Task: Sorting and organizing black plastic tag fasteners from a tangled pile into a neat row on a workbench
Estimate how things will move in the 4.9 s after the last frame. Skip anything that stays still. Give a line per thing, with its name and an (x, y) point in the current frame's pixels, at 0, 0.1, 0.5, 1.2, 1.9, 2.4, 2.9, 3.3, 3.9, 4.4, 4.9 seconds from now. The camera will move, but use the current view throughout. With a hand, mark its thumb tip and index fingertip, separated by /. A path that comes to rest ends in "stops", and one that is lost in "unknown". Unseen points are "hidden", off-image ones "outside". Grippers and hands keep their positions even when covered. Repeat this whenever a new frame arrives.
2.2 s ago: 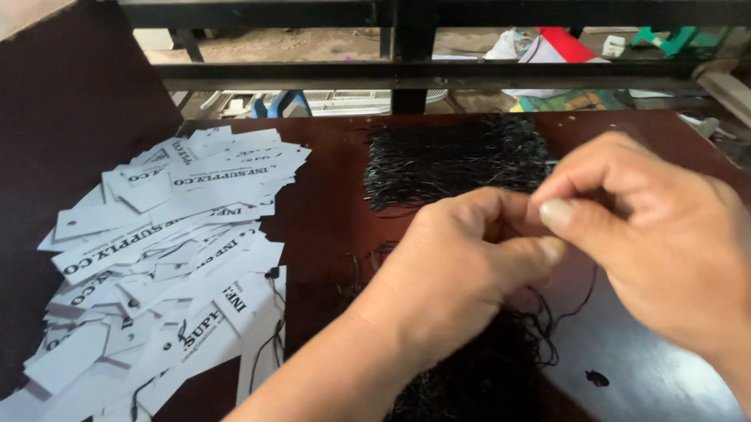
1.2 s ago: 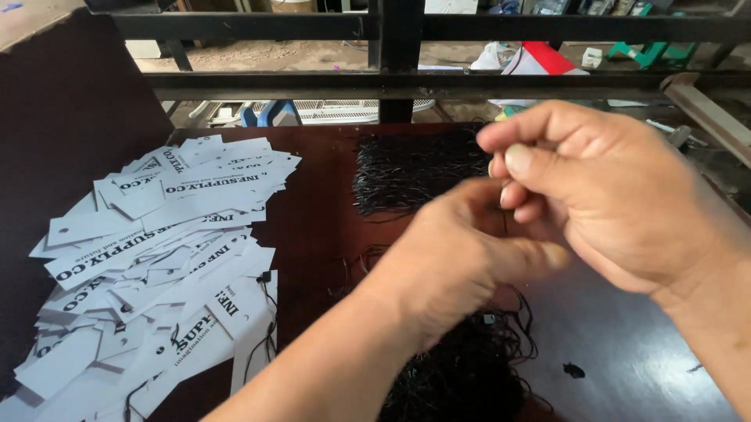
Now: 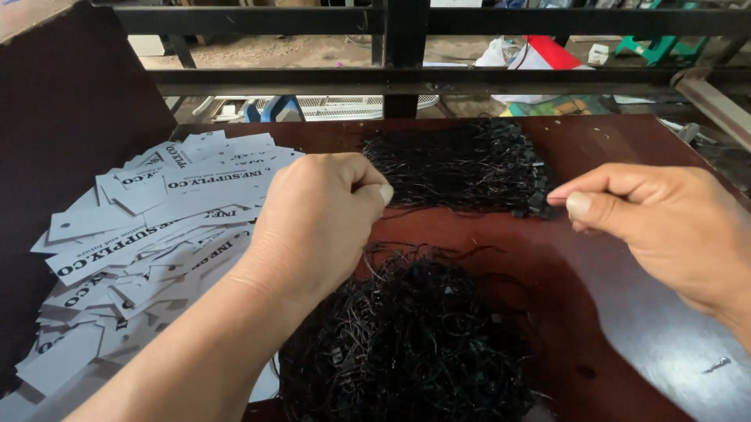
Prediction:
black string tag fastener: (472, 202) (474, 192) (465, 168) hidden hidden hidden hidden hidden hidden hidden hidden
black string tag fastener: hidden hidden hidden hidden (510, 274) (513, 266) (523, 266) (528, 265) (539, 274) (531, 273) (531, 272)
tangled pile of black tag fasteners: (408, 342) (408, 342) (408, 342) (408, 342) (439, 343) (445, 351) (441, 345) (442, 347) (441, 348) (444, 357) (441, 360)
left hand: (371, 192)/(376, 221) (366, 192)/(373, 218) (367, 174)/(381, 179) (469, 257)/(433, 276) (447, 265)/(430, 283) (437, 250)/(421, 279) (438, 241)/(428, 268) (459, 242)/(431, 261) (482, 284)/(452, 272) (483, 285)/(445, 281) (500, 288)/(455, 278)
right hand: (571, 201)/(553, 193) (579, 192)/(557, 176) (558, 165)/(556, 170) (500, 313)/(487, 289) (540, 275)/(526, 271) (549, 268)/(530, 263) (557, 261)/(535, 250) (553, 258)/(547, 253) (563, 257)/(561, 255) (552, 259)/(547, 251) (560, 255)/(548, 247)

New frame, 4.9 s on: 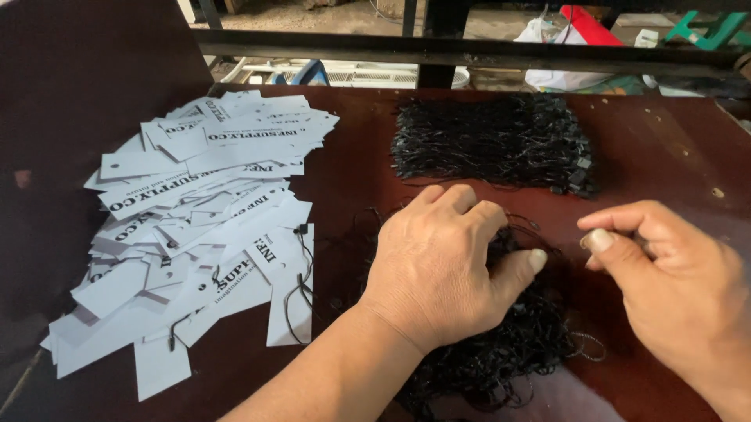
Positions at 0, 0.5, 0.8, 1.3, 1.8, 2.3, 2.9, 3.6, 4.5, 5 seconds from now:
black string tag fastener: (566, 250) (588, 194) (539, 196) (507, 135) hidden hidden hidden hidden hidden hidden
black string tag fastener: hidden hidden hidden hidden hidden hidden hidden (527, 257) (547, 253) (566, 214)
tangled pile of black tag fasteners: (472, 322) (463, 303) (463, 303) (463, 303) (463, 303) (474, 311) (469, 312) (472, 323) (479, 333) (497, 343)
left hand: (539, 255)/(491, 245) (548, 220)/(544, 238) (441, 188)/(456, 213) (398, 129)/(403, 150) (418, 153)/(414, 148) (478, 243)/(446, 254) (476, 232)/(443, 255) (471, 233)/(439, 258) (490, 237)/(460, 234) (540, 241)/(540, 252)
right hand: (599, 233)/(587, 225) (626, 184)/(627, 179) (637, 193)/(637, 189) (618, 140)/(619, 138) (630, 154)/(622, 144) (548, 267)/(535, 270) (565, 260)/(553, 249) (549, 265)/(553, 269) (586, 257)/(572, 240) (605, 198)/(600, 197)

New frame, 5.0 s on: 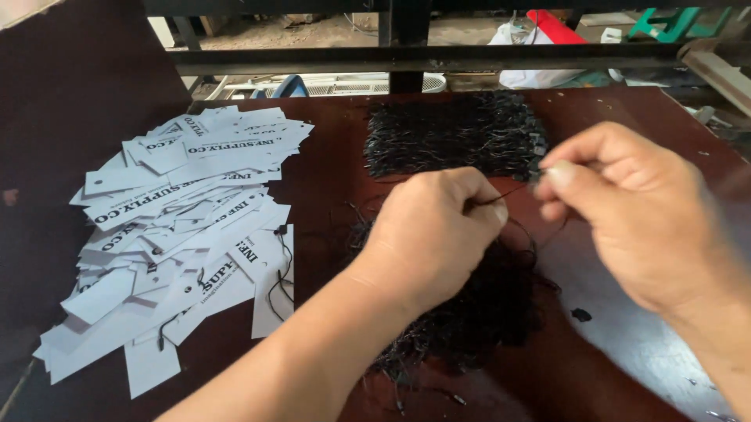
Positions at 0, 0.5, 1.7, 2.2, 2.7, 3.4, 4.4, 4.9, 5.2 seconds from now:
black string tag fastener: (516, 190) (523, 181) (535, 194) (545, 205) (560, 184) (494, 185) (473, 177) (463, 132) (461, 119)
left hand: (492, 214)/(495, 226) (521, 172)/(512, 200) (464, 199)/(453, 217) (446, 222)/(457, 219) (534, 191)/(528, 199) (411, 167)/(419, 179) (363, 174)/(370, 190) (363, 134)/(366, 151) (369, 120)/(372, 132)
right hand: (551, 174)/(547, 173) (519, 214)/(504, 162) (626, 184)/(615, 177) (643, 184)/(645, 171) (578, 171)/(588, 155) (586, 194)/(577, 199) (585, 182)/(580, 183) (567, 130)/(565, 130) (558, 118)/(552, 118)

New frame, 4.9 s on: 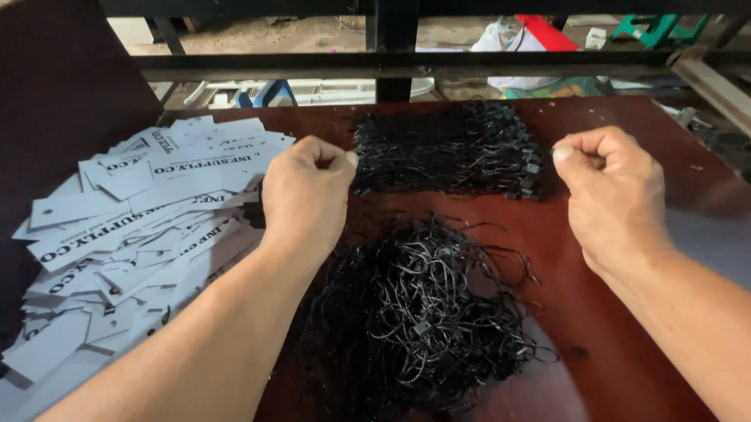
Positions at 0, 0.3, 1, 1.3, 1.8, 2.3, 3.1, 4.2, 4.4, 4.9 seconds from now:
black string tag fastener: (454, 154) (451, 138) hidden hidden hidden hidden hidden hidden hidden hidden
black string tag fastener: hidden hidden hidden hidden hidden (477, 247) (473, 241) (505, 244) (509, 245) (536, 203)
tangled pile of black tag fasteners: (413, 314) (413, 314) (413, 314) (431, 320) (432, 318) (433, 321) (438, 321) (437, 310) (435, 310) (422, 312)
left hand: (346, 156)/(349, 176) (352, 139)/(356, 152) (372, 174)/(372, 186) (443, 257)/(411, 268) (403, 268)/(414, 261) (432, 243)/(409, 264) (432, 254)/(406, 268) (458, 269)/(440, 232) (468, 279)/(448, 242) (530, 220)/(524, 228)
right hand: (563, 150)/(561, 150) (553, 136)/(547, 136) (535, 218)/(520, 204) (498, 279)/(498, 281) (488, 300)/(486, 281) (500, 259)/(488, 241) (491, 249)/(503, 233) (541, 239)/(530, 237) (545, 234)/(530, 230) (550, 152)/(544, 163)

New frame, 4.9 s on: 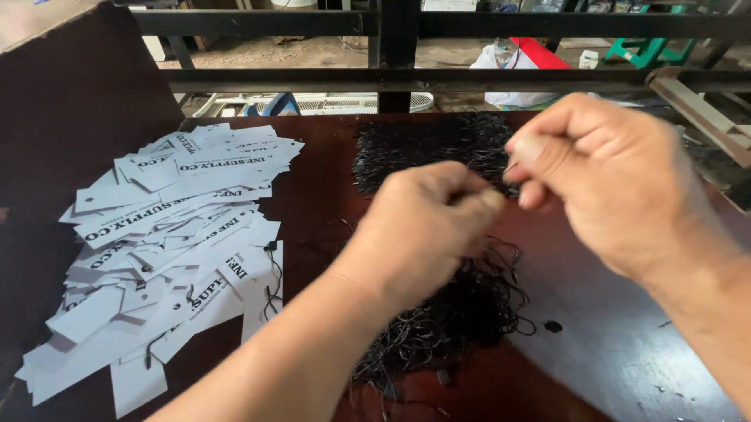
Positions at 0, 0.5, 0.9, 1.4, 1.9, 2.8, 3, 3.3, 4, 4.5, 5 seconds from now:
black string tag fastener: (508, 188) (491, 217) (495, 184) (461, 153) (450, 120) hidden hidden hidden hidden hidden hidden
black string tag fastener: hidden hidden hidden hidden hidden hidden hidden hidden (496, 260) (523, 259) (509, 251)
tangled pile of black tag fasteners: (428, 307) (428, 307) (428, 307) (428, 307) (428, 307) (428, 307) (428, 307) (434, 297) (434, 294) stops
left hand: (502, 199)/(499, 208) (479, 199)/(476, 225) (415, 191)/(411, 217) (372, 146)/(365, 168) (361, 128)/(361, 137) (365, 143)/(363, 138) (422, 192)/(406, 213) (434, 239)/(416, 245) (431, 236)/(409, 256) (432, 238)/(412, 255) (428, 240)/(421, 246)
right hand: (519, 146)/(515, 155) (505, 230)/(488, 181) (579, 182)/(566, 188) (548, 150)/(557, 154) (532, 119)/(537, 120) (540, 146)/(537, 136) (490, 261)/(471, 247) (487, 275)/(489, 276) (508, 253)/(491, 247) (553, 229)/(541, 220) (520, 235)/(506, 223)

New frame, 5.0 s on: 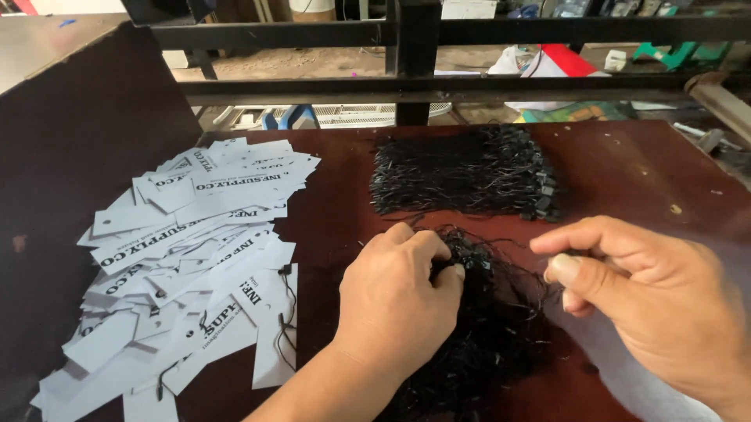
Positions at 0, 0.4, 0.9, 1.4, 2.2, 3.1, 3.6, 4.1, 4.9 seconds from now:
black string tag fastener: (540, 284) (536, 251) (563, 235) (564, 243) (578, 186) (474, 149) hidden hidden hidden
black string tag fastener: hidden hidden hidden hidden hidden hidden hidden (497, 302) (519, 286)
tangled pile of black tag fasteners: (458, 326) (438, 322) (438, 322) (425, 321) (422, 319) (422, 319) (422, 319) (432, 312) (433, 316)
left hand: (450, 268)/(442, 274) (545, 274)/(533, 273) (486, 259)/(483, 278) (422, 267)/(453, 245) (510, 215)/(515, 234) (380, 153)/(386, 163) (364, 157)/(373, 154) (445, 264)/(428, 261) (423, 258)/(425, 259)
right hand: (553, 267)/(537, 252) (543, 208)/(530, 208) (645, 208)/(636, 213) (682, 216)/(686, 208) (646, 155)/(640, 143) (564, 144)/(566, 148) (593, 155)/(587, 148) (511, 304)/(521, 313) (540, 285)/(541, 278)

